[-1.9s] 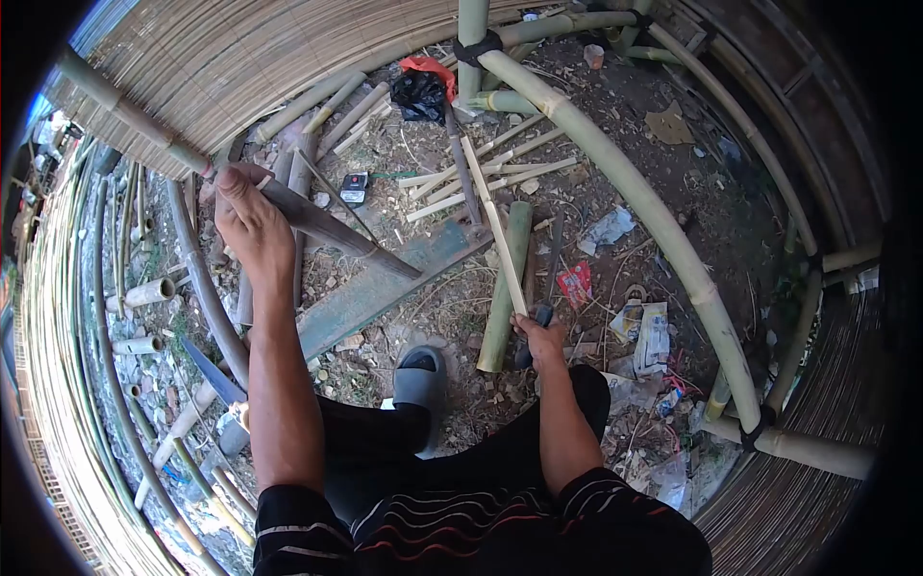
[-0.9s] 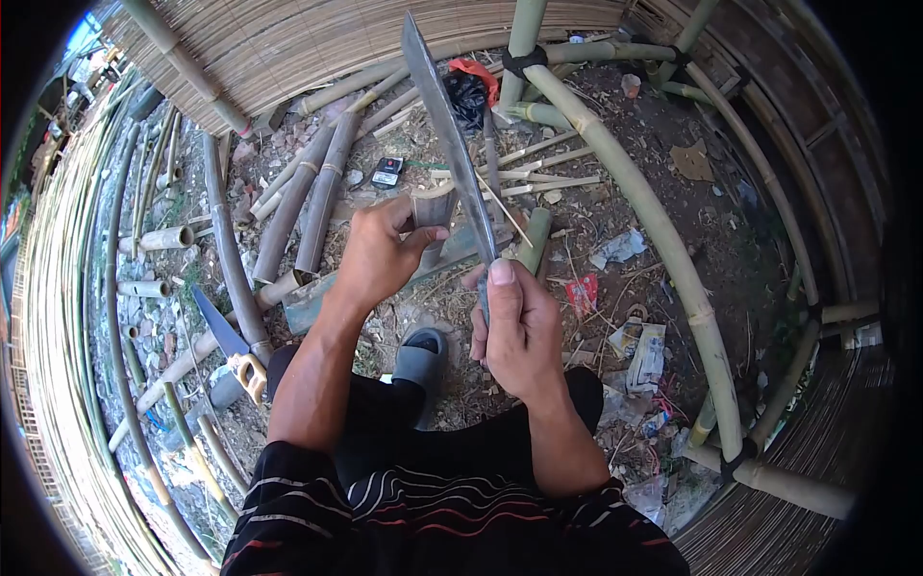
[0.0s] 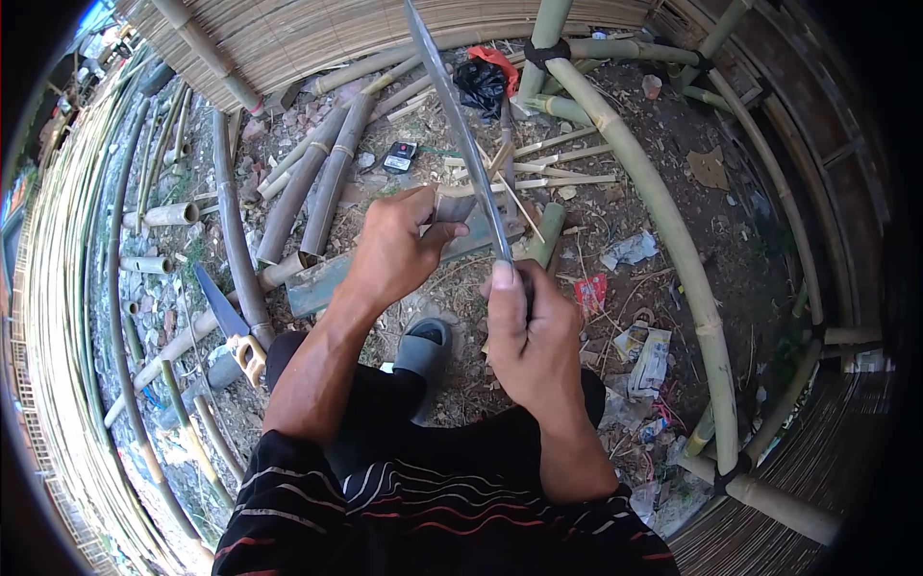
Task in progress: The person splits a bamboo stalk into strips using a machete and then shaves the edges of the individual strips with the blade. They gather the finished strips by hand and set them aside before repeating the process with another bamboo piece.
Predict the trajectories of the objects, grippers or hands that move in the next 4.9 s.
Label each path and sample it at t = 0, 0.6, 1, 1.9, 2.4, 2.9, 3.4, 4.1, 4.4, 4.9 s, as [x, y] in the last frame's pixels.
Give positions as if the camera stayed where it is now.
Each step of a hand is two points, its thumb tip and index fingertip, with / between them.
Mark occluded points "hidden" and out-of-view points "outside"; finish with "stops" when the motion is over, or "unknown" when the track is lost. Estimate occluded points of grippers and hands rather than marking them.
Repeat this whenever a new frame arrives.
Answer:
machete with black handle: [466, 151] [458, 135] [409, 91] [487, 152] [466, 220] [548, 248] [621, 372] [575, 409] [578, 401] [575, 396]
dark-skinned bamboo strip: [451, 213] [449, 187] [415, 162] [480, 163] [497, 206] [504, 217] [440, 228] [422, 163] [481, 180] [487, 178]
pale bamboo strip: hidden hidden hidden [504, 130] [499, 248] [513, 254] [449, 195] [426, 138] [459, 156] [496, 177]
left hand: [461, 224]/[455, 204] [413, 52]/[397, 60] [333, 51]/[331, 78] [443, 143]/[443, 128] [410, 170]/[408, 144] [475, 302]/[449, 260] [471, 244]/[465, 254] [470, 185]/[449, 182] [514, 192]/[491, 199] [517, 205]/[483, 199]
right hand: [491, 273]/[493, 276] [528, 173]/[540, 217] [519, 92]/[534, 157] [540, 187]/[550, 176] [510, 254]/[517, 241] [572, 278]/[589, 275] [637, 414]/[650, 415] [586, 445]/[603, 444] [585, 437]/[603, 439] [584, 431]/[598, 432]

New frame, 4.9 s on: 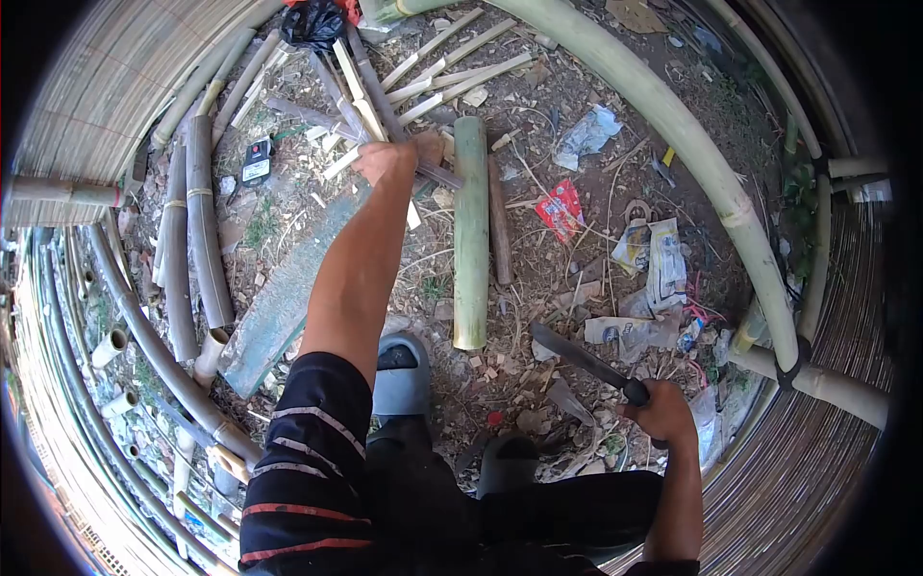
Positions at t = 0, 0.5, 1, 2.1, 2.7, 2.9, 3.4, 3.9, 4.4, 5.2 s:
machete with black handle: [594, 366] [598, 358] [595, 355] [522, 321] [536, 277] [517, 269] [522, 263] [491, 265] [371, 259] [266, 353]
dark-skinned bamboo strip: [361, 130] [326, 169] [342, 175] [332, 113] [332, 113] [332, 113] [341, 106] [216, 142] [141, 346] [215, 352]
pale bamboo strip: [371, 122] [335, 176] [375, 161] [380, 108] [298, 163] [292, 150] [356, 97] [356, 97] [356, 97] hidden
thin purple-gray bamboo strip: [378, 94] [345, 147] [397, 147] [454, 56] [454, 56] hidden hidden hidden hidden hidden
left hand: [413, 144]/[367, 158] [353, 190]/[346, 184] [339, 286]/[320, 247] [331, 185]/[316, 177] [229, 257]/[239, 261] [225, 220]/[234, 225] [318, 142]/[296, 140] [128, 209]/[134, 202] [64, 456]/[72, 429] [113, 494]/[156, 509]
right hand: [622, 412]/[639, 403] [624, 408]/[641, 399] [620, 404]/[639, 393] [554, 375]/[577, 358] [568, 320]/[592, 321] [554, 318]/[581, 315] [557, 318]/[582, 307] [529, 313]/[556, 303] [399, 351]/[425, 334] [332, 382]/[368, 385]

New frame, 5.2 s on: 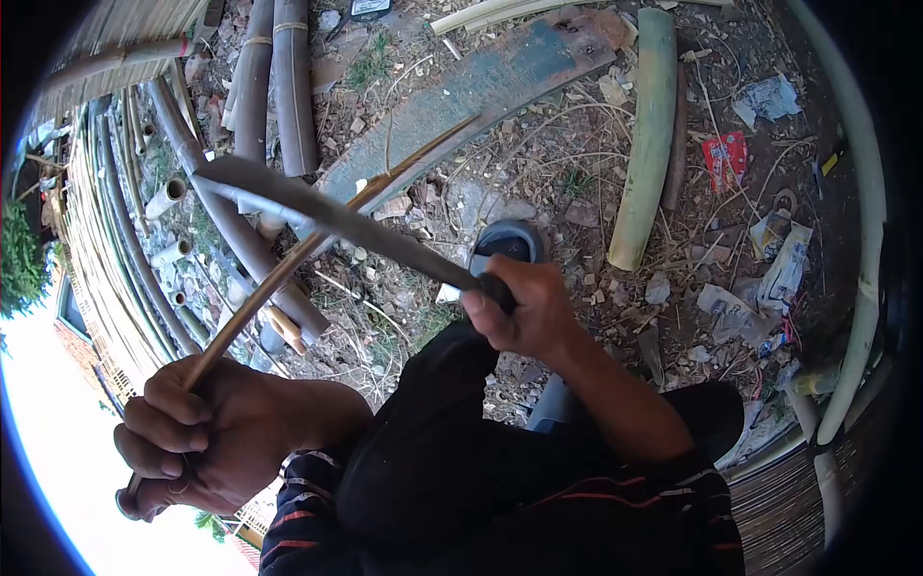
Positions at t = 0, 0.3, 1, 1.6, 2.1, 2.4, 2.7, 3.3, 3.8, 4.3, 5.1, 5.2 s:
machete with black handle: [368, 235] [476, 152] [311, 323] [447, 168] [318, 309] [293, 347] [308, 359] [498, 148] [331, 238] [441, 154] [519, 152] [520, 152]
dark-skinned bamboo strip: [296, 259] [307, 232] [345, 235] [371, 232] [340, 224] [323, 234] [324, 235] [314, 230] [305, 215] [311, 212] [321, 224] [318, 236]
left hand: [139, 495]/[197, 496] [120, 466]/[148, 468] [129, 540]/[181, 517] outside/[207, 564] [107, 506]/[146, 492] [101, 485]/[121, 460] [105, 505]/[125, 465] [101, 492]/[120, 459] [82, 465]/[107, 462] [81, 432]/[101, 437] [86, 492]/[111, 465] [99, 516]/[136, 485]
right hand: [460, 297]/[495, 300] [500, 222]/[523, 239] [432, 343]/[493, 338] [488, 246]/[535, 264] [442, 333]/[490, 323] [421, 381]/[479, 361] [427, 363]/[486, 348] [513, 199]/[532, 229] [407, 323]/[463, 323] [471, 237]/[500, 259] [556, 203]/[573, 226] [555, 206]/[572, 230]

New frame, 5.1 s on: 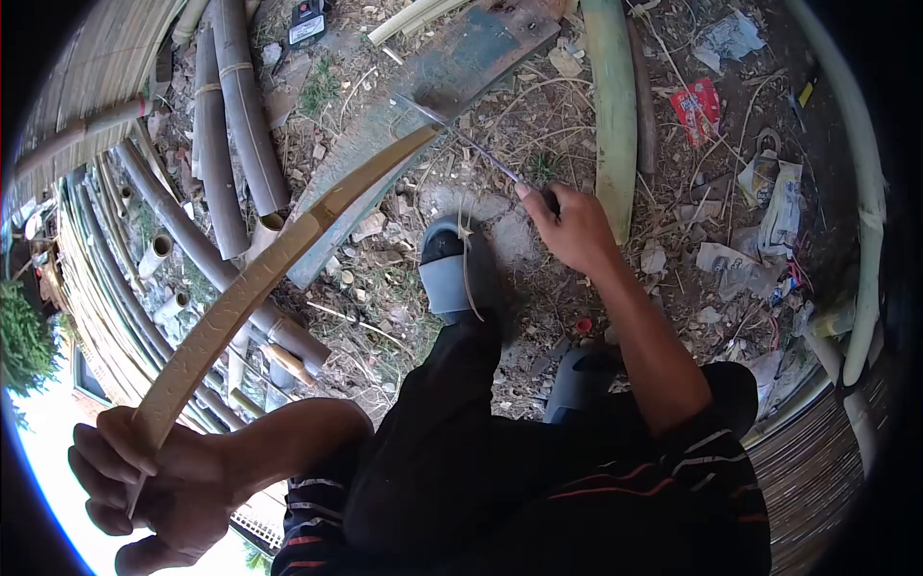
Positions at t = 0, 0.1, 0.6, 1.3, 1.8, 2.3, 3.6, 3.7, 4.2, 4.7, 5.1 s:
machete with black handle: [476, 147] [476, 146] [287, 328] [323, 312] [397, 183] [483, 150] [464, 133] [458, 131] [326, 212] [431, 128] [475, 134]
dark-skinned bamboo strip: [267, 271] [267, 283] [298, 269] [292, 263] [287, 260] [274, 259] [266, 247] [266, 250] [257, 246] [258, 239] [302, 234]
left hand: [112, 547]/[129, 521] [125, 566]/[152, 535] unknown
right hand: [523, 192]/[548, 211] [522, 195]/[546, 215] [400, 342]/[463, 320] [412, 325]/[474, 312] [465, 233]/[506, 239] [521, 195]/[546, 218] [495, 173]/[528, 202] [489, 172]/[527, 204] [390, 262]/[444, 262] [463, 177]/[501, 200] [514, 171]/[537, 209]

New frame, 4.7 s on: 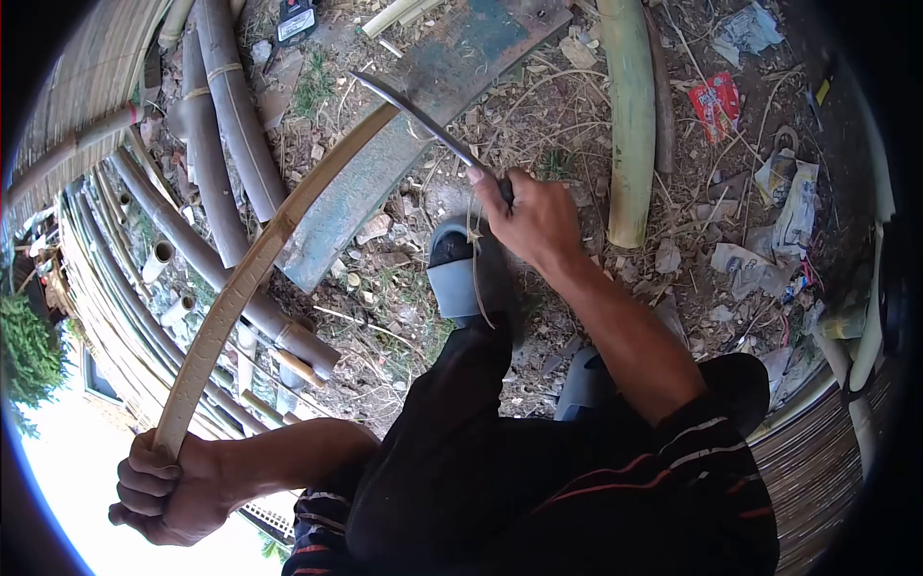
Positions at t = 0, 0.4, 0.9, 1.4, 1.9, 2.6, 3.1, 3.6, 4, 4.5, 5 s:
machete with black handle: [436, 130] [483, 134] [495, 141] [492, 144] [495, 117] [435, 111] [321, 200] [431, 139] [499, 119] [399, 201] [477, 132]
dark-skinned bamboo strip: [255, 264] [304, 239] [319, 206] [165, 251] [220, 200] [189, 247] [231, 242] [239, 227] [245, 220] [302, 298] [282, 269]
left hand: [122, 497]/[125, 509] [224, 407]/[226, 371] [339, 205]/[297, 178] [102, 241]/[122, 205] [81, 342]/[87, 199] [69, 462]/[70, 455] [105, 468]/[116, 472] [102, 414]/[122, 405] [104, 416]/[122, 403] outside/[228, 551] [170, 531]/[184, 508]
right hand: [471, 184]/[513, 206] [526, 176]/[550, 213] [538, 180]/[556, 218] [543, 187]/[561, 223] [543, 184]/[553, 219] [501, 197]/[522, 234] [407, 290]/[469, 288] [480, 207]/[517, 218] [533, 184]/[563, 206] [469, 299]/[525, 303] [508, 217]/[540, 224]

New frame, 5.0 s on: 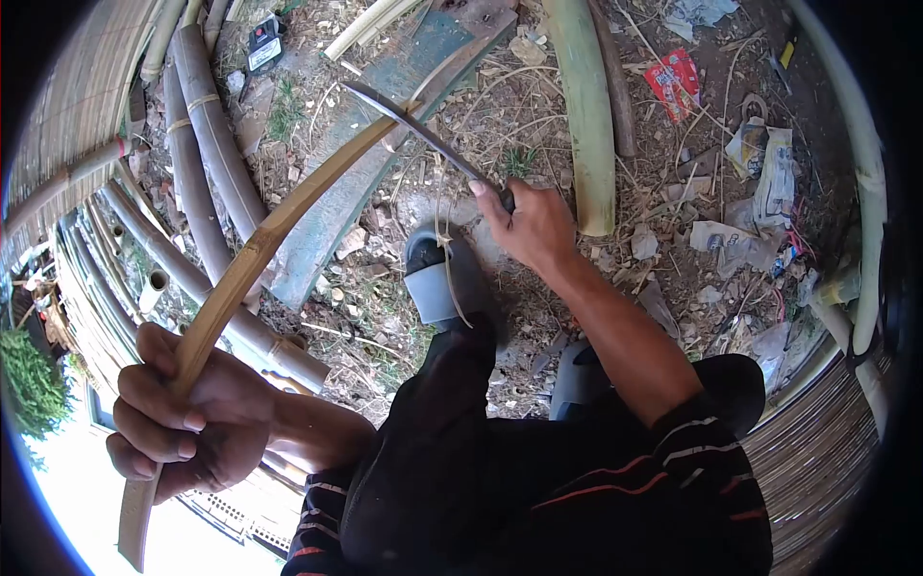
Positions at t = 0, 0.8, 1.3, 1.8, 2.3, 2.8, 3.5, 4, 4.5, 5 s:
machete with black handle: [428, 137] [255, 360] [276, 348] [374, 180] [452, 121] [263, 352] [399, 140] [459, 129] [554, 234] [554, 234]
dark-skinned bamboo strip: [245, 269] [243, 299] [248, 287] [231, 281] [217, 279] [242, 287] [237, 276] [239, 251] [473, 328] [767, 306]
left hand: [144, 501]/[156, 477] [162, 569]/[200, 483] [145, 530]/[189, 464] [125, 514]/[169, 447] [139, 537]/[118, 468] [160, 543]/[183, 492] [137, 519]/[171, 475] [131, 518]/[161, 467] [39, 429]/[82, 449] [451, 168]/[536, 110]
right hand: [463, 214]/[500, 219] [361, 361]/[430, 337] [373, 338]/[444, 311] [446, 206]/[492, 211] [484, 174]/[521, 207] [363, 357]/[449, 342] [446, 193]/[493, 212] [501, 173]/[534, 194] [593, 352]/[651, 273] [727, 360]/[717, 354]

